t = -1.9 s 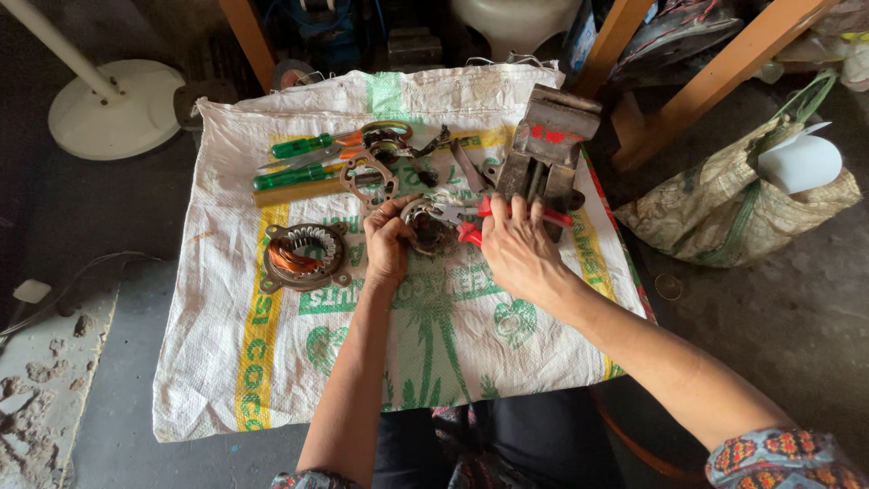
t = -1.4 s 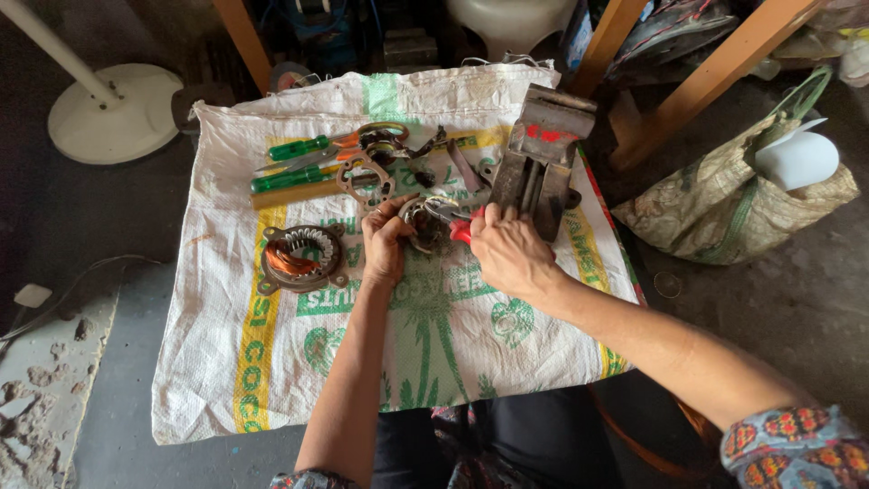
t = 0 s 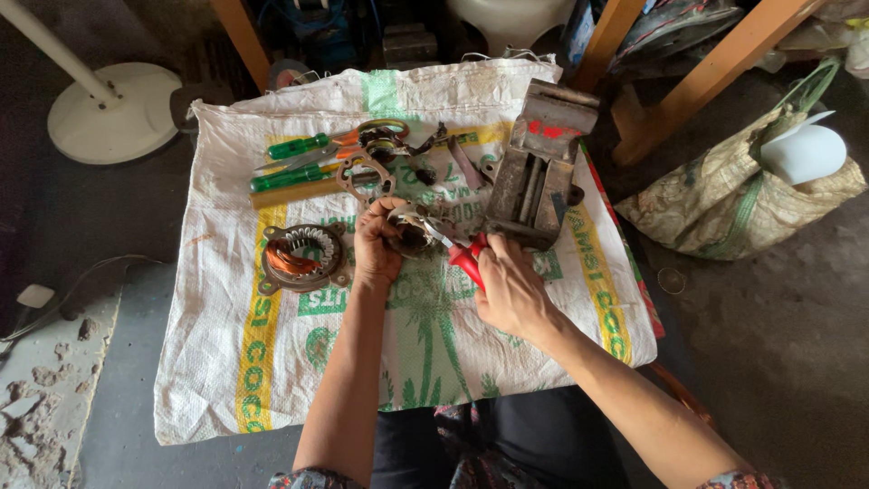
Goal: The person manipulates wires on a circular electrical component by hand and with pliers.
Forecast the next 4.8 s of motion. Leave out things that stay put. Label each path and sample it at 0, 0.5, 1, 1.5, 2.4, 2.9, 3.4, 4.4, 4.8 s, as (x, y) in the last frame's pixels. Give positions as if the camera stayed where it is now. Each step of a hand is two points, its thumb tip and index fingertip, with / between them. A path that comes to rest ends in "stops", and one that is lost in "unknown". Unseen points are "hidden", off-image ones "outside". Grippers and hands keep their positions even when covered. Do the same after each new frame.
red-handled pliers: (459, 251) (468, 245) (464, 261) (464, 237) (462, 234) (453, 236) (469, 232) (452, 242) (457, 255)
left hand: (392, 230)/(402, 204) (398, 231)/(409, 208) (392, 232)/(405, 210) (393, 225)/(399, 202) (392, 217)/(396, 195) (391, 215)/(395, 193) (391, 217)/(397, 194) (385, 220)/(398, 198) (390, 202)/(396, 203)
right hand: (494, 291)/(492, 273) (510, 276)/(499, 253) (476, 293)/(486, 291) (481, 275)/(487, 272) (482, 266)/(489, 255) (475, 268)/(477, 265) (478, 271)/(475, 265) (487, 272)/(483, 256) (476, 290)/(480, 282)

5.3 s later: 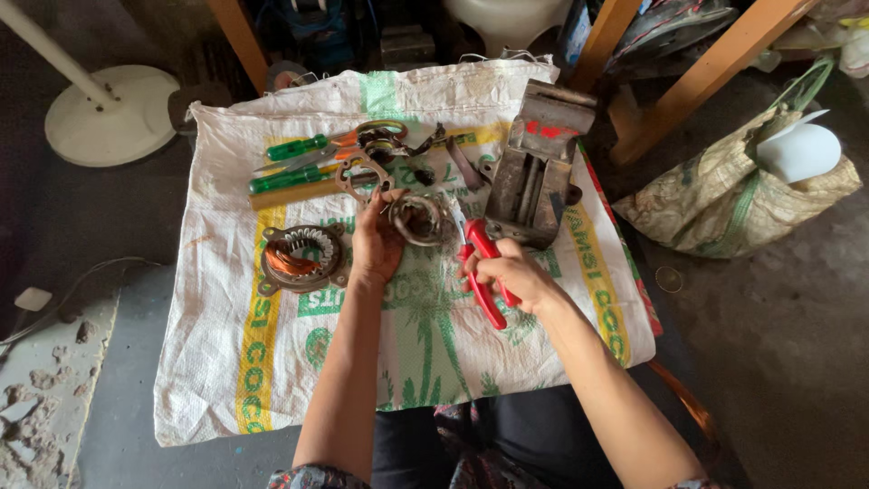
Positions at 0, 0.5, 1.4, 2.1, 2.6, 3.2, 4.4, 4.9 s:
left hand: (376, 198)/(397, 195) (397, 201)/(402, 195) (396, 183)/(411, 187) (408, 180)/(415, 179) (383, 186)/(409, 190) (392, 186)/(412, 191) (392, 193)/(405, 201) (405, 193)/(406, 208)
right hand: (480, 273)/(474, 271) (484, 268)/(500, 251) (483, 264)/(491, 276) (479, 270)/(489, 261) (488, 289)/(500, 264) (483, 277)/(502, 238) (488, 279)/(498, 244) (492, 270)/(501, 242)

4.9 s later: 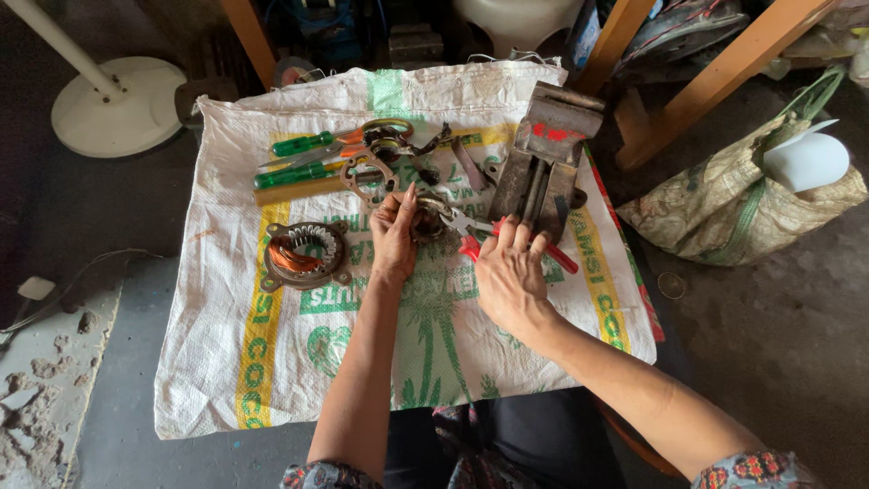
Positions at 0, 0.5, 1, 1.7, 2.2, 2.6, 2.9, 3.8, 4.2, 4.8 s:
red-handled pliers: (479, 235) (465, 248) (474, 238) (473, 235) (471, 236) (476, 253) (475, 250) (470, 233) (471, 234) (462, 243)
left hand: (411, 190)/(412, 205) (397, 189)/(398, 215) (386, 190)/(397, 202) stops
right hand: (498, 268)/(507, 240) (491, 282)/(489, 260) (496, 279)/(499, 255) (500, 267)/(500, 247) (514, 257)/(508, 247) (491, 286)/(497, 278) (487, 300)/(480, 288) (491, 274)/(492, 238) (499, 278)/(496, 244) (491, 265)/(490, 249)

